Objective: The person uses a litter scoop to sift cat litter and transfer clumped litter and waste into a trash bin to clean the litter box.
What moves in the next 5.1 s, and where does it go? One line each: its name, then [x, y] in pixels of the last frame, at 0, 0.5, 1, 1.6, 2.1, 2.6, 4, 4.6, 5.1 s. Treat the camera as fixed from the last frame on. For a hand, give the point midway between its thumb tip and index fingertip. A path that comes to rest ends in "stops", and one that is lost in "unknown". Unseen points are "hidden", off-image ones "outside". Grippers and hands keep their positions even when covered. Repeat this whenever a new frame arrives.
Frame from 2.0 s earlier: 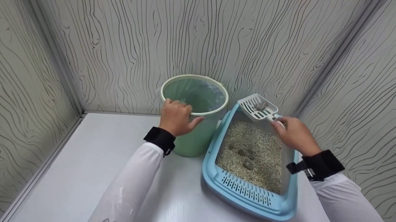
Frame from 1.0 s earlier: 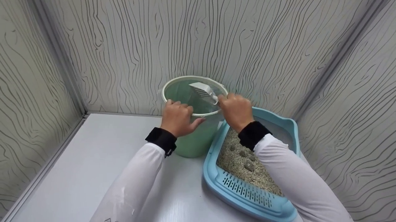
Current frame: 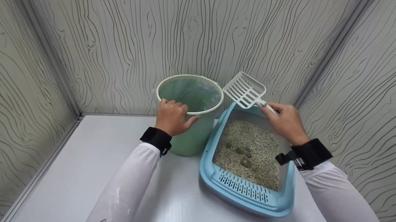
white slotted litter scoop: [246, 91] [264, 125] [267, 148] [261, 148] [250, 145] [246, 136] [254, 124] [256, 123] [253, 128]
grey litter clump: [247, 154] [247, 154] [247, 154] [247, 154] [247, 154] hidden [253, 126] [260, 119] [255, 111]
right hand: [265, 114] [284, 140] [283, 156] [276, 157] [262, 158] [260, 153] [268, 151] [269, 147] [266, 147]

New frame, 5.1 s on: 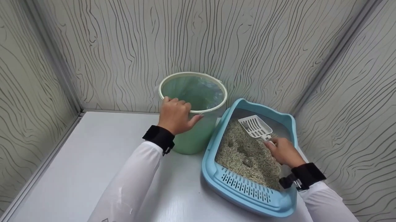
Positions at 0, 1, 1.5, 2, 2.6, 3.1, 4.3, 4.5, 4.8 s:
white slotted litter scoop: [256, 127] [260, 92] [233, 82] [213, 85] [208, 84] [226, 85] [266, 144] [267, 150] [268, 160]
grey litter clump: [258, 110] [247, 91] [222, 85] [211, 92] hidden hidden hidden hidden hidden
right hand: [269, 147] [274, 114] [249, 104] [233, 101] [229, 102] [246, 108] [286, 158] [287, 162] [290, 168]

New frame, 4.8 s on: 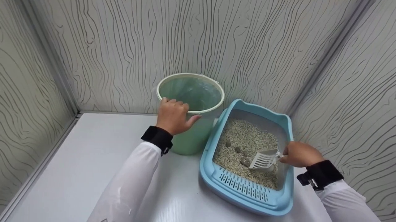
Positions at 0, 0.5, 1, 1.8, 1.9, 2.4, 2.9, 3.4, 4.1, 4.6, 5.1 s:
white slotted litter scoop: [265, 160] [262, 164] [253, 164] [241, 159] [243, 156] [254, 141] [253, 129] [258, 123] [255, 133] [252, 137] [252, 135]
large grey litter clump: [244, 162] [244, 162] [244, 162] hidden hidden hidden [254, 125] [265, 126] [255, 140] [255, 142] [261, 135]
right hand: [286, 167] [284, 166] [271, 166] [264, 165] [267, 164] [280, 154] [277, 152] [278, 146] [278, 151] [275, 156] [275, 153]

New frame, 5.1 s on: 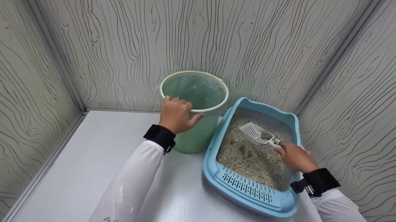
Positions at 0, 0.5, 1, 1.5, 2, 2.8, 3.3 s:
white slotted litter scoop: [257, 134] [261, 129] [260, 123] [253, 96] [213, 80] [204, 84] hidden
large grey litter clump: [266, 135] [269, 131] [270, 124] [264, 95] [218, 77] hidden hidden
right hand: [280, 154] [283, 147] [284, 141] [276, 111] [237, 95] [227, 98] unknown

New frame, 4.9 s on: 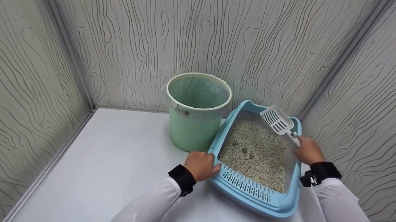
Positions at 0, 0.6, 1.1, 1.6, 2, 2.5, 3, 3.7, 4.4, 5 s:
white slotted litter scoop: [277, 120] [274, 123] [274, 133] [274, 135] [273, 137] [271, 146] [268, 154] [266, 154] [271, 153] [267, 148]
light blue litter box: [256, 158] [259, 158] [265, 158] [265, 158] [268, 158] [268, 161] [269, 164] stops
left hand: [218, 170] [220, 168] [220, 160] [218, 161] [222, 162] [219, 161] [217, 160] [214, 160] [207, 123] [212, 117]
right hand: [299, 152] [300, 152] [305, 158] [305, 157] [304, 158] [303, 168] [300, 174] [300, 169] [297, 158] unknown

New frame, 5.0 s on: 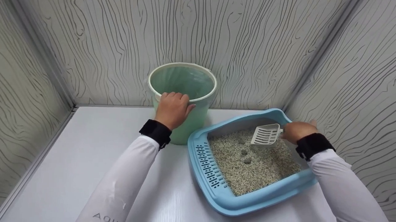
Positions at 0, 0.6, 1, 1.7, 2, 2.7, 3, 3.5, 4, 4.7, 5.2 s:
white slotted litter scoop: [254, 144] [255, 140] [248, 142] [246, 136] [252, 136] [249, 136] [248, 136] [248, 142] [248, 149] [247, 144] [245, 134]
small grey litter clump: [241, 142] [241, 142] [241, 140] [239, 135] [245, 135] [242, 135] [239, 144] [237, 148] [238, 150] [238, 151] [238, 142]

